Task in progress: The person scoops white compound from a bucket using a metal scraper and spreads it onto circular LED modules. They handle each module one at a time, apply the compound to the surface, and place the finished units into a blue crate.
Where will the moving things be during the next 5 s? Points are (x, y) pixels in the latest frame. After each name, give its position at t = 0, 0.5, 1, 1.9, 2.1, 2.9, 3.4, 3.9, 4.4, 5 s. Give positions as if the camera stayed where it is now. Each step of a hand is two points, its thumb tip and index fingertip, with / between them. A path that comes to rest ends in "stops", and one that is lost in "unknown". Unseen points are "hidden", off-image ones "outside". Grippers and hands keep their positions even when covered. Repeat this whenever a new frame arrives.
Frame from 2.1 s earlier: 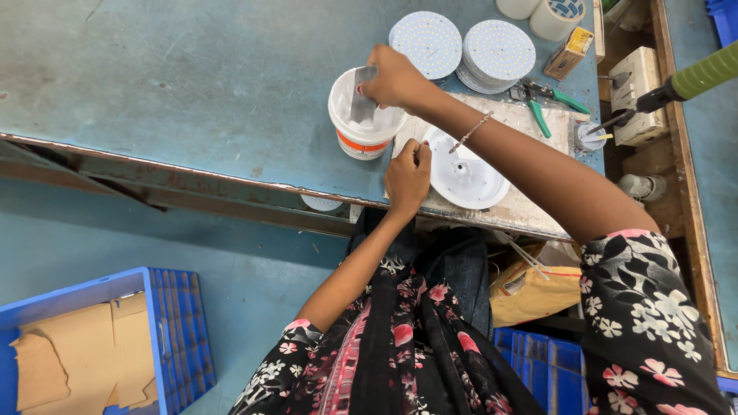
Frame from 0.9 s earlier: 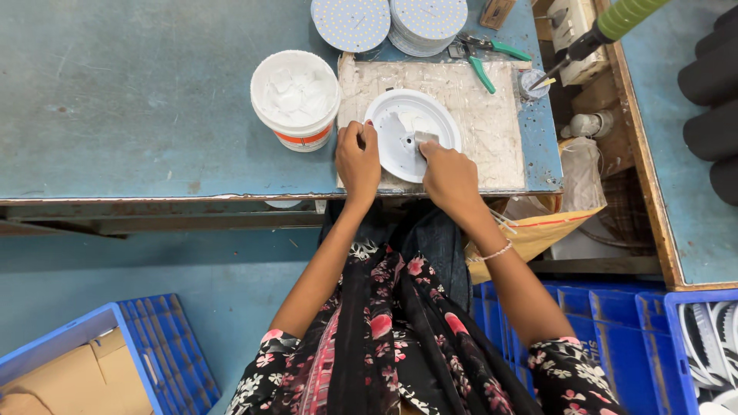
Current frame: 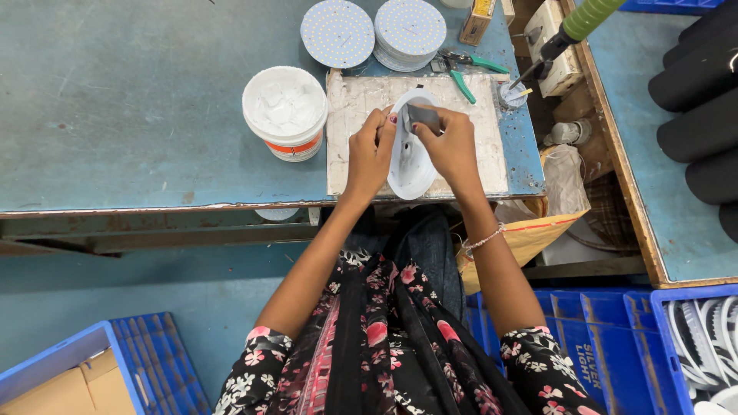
metal scraper: (422, 118) (404, 182) (431, 159) (414, 149) (409, 185) (433, 141) (439, 150) (406, 154) (409, 153) (433, 174)
left hand: (392, 118)/(392, 126) (392, 101)/(380, 119) (397, 103)/(386, 121) (389, 117)/(389, 126) (389, 119)/(386, 132) (391, 121)/(388, 135) (389, 129)/(390, 118) (388, 128)/(392, 116) (390, 120)/(393, 123) (390, 115)/(382, 134)
right hand: (417, 126)/(417, 112) (418, 187)/(394, 169) (438, 167)/(430, 150) (417, 158)/(405, 138) (417, 185)/(405, 167) (434, 150)/(428, 133) (431, 152)/(434, 151) (407, 154)/(409, 139) (407, 157)/(401, 137) (439, 183)/(430, 164)

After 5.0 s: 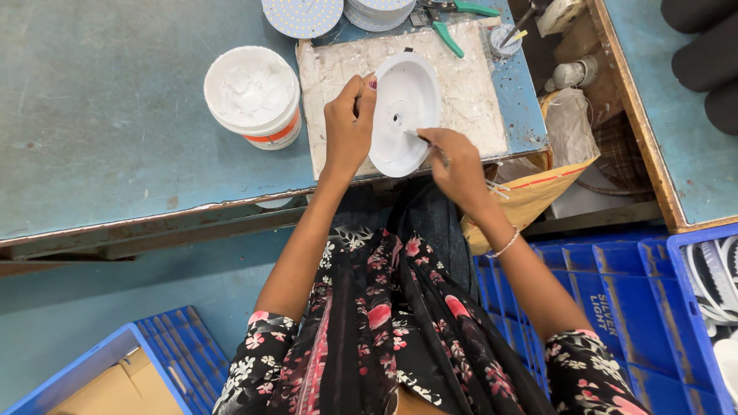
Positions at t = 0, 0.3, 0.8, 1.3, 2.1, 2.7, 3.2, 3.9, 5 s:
metal scraper: (427, 141) (405, 155) (418, 119) (421, 93) (392, 146) (414, 145) (432, 94) (458, 91) (479, 75)
round white lamp housing: (404, 115) (403, 117) (399, 118) (400, 116) (400, 110) (403, 112) (392, 106) stops
left hand: (372, 82)/(367, 104) (371, 89)/(372, 96) (366, 90)/(369, 101) (365, 85)/(361, 111) (363, 78)/(355, 107) (363, 79)/(354, 108) (354, 64)/(335, 54) outside outside
right hand: (434, 149)/(422, 130) (402, 164)/(401, 138) (427, 123)/(419, 105) (424, 100)/(413, 85) (403, 147)/(383, 138) (411, 150)/(406, 131) (443, 97)/(436, 96) (470, 96)/(464, 92) (492, 83)/(487, 74)

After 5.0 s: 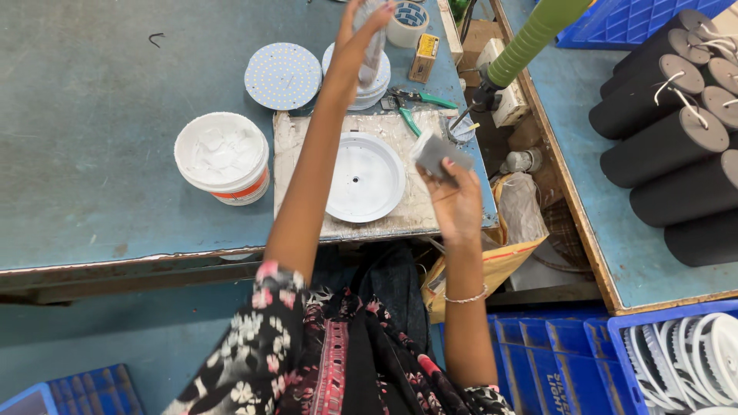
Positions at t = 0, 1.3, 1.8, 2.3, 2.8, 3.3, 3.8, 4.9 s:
metal scraper: (439, 156) (385, 188) (397, 205) (396, 192) (395, 212) (381, 218) (383, 229) (388, 204)
round LED board: (370, 41) (352, 203) (351, 202) (359, 214) (359, 210) (362, 208) (361, 209) (352, 200)
left hand: (380, 16)/outside (329, 206)/(357, 168) (330, 209)/(351, 163) (359, 236)/(359, 171) (342, 212)/(362, 170) (341, 192)/(368, 180) (331, 179)/(372, 186) (307, 172)/(362, 170)
right hand: (450, 164)/(446, 156) (378, 193)/(375, 168) (384, 207)/(386, 195) (379, 195)/(381, 190) (380, 213)/(385, 203) (371, 219)/(368, 195) (378, 229)/(367, 210) (392, 210)/(380, 194)

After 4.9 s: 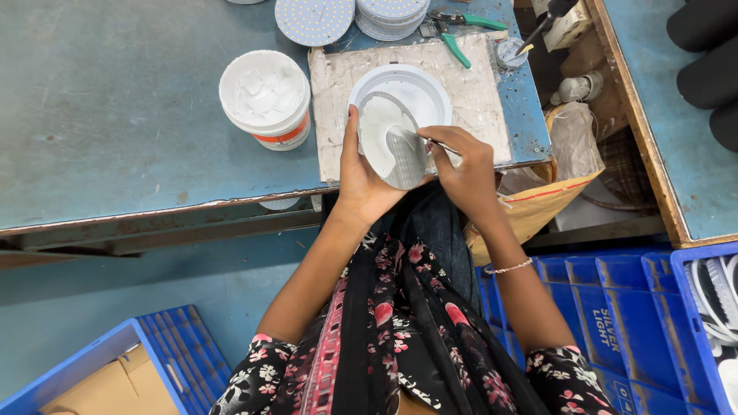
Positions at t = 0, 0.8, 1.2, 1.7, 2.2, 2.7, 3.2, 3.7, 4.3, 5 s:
metal scraper: (431, 142) (430, 144) (431, 138) (429, 111) (434, 121) (419, 180) (414, 175) (420, 153) (403, 149) (405, 132)
round LED board: (392, 141) (383, 117) (389, 112) (395, 124) (394, 127) (389, 134) (380, 132) (382, 125) (387, 134) (394, 142)
left hand: (347, 112)/(403, 107) (342, 106)/(388, 91) (371, 115)/(360, 73) (361, 120)/(391, 91) (353, 118)/(402, 98) (345, 116)/(400, 103) (340, 121)/(385, 102) (362, 133)/(362, 89) (358, 129)/(394, 108) (364, 126)/(403, 119)
right hand: (435, 148)/(423, 131) (425, 148)/(423, 135) (417, 150)/(422, 144) (420, 119)/(416, 102) (427, 128)/(422, 108) (422, 177)/(408, 161) (416, 178)/(405, 160) (412, 158)/(417, 150) (404, 149)/(391, 131) (418, 142)/(404, 123)

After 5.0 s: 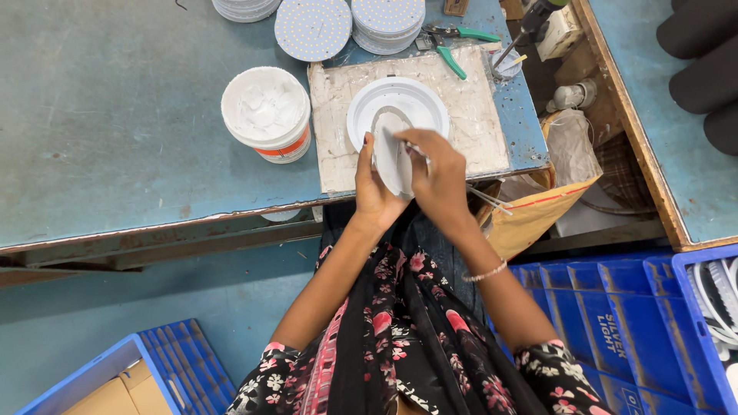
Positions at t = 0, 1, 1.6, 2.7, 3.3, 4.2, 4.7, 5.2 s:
metal scraper: (404, 143) (420, 153) (418, 183) (477, 112) (475, 101) (484, 100) (486, 103) (487, 105)
round white lamp housing: (398, 122) (398, 122) (398, 122) (398, 122) (398, 122) (308, 158) (111, 53) hidden
round LED board: (393, 152) (397, 149) (392, 146) (382, 123) (394, 124) (315, 159) (117, 54) hidden
left hand: (364, 137)/(401, 130) (355, 133)/(403, 119) (343, 127)/(398, 109) (392, 122)/(392, 84) (415, 147)/(409, 108) (251, 187)/(258, 169) (75, 44)/(59, 44) outside
right hand: (416, 151)/(402, 134) (425, 167)/(413, 150) (428, 189)/(415, 168) (480, 121)/(474, 115) (483, 105)/(476, 98) (491, 103)/(486, 98) stops

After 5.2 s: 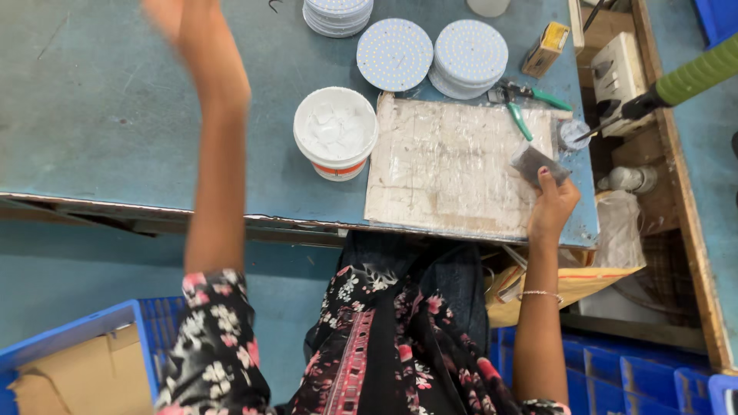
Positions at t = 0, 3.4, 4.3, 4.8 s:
metal scraper: (539, 166) outside (345, 126) (340, 122)
round white lamp housing: hidden (735, 309) (463, 161) (466, 161)
left hand: outside (413, 162)/(438, 160) (434, 139)/(447, 130) (436, 137)/(448, 129)
right hand: (544, 170)/(541, 164) outside (349, 125)/(346, 121) (342, 127)/(325, 106)

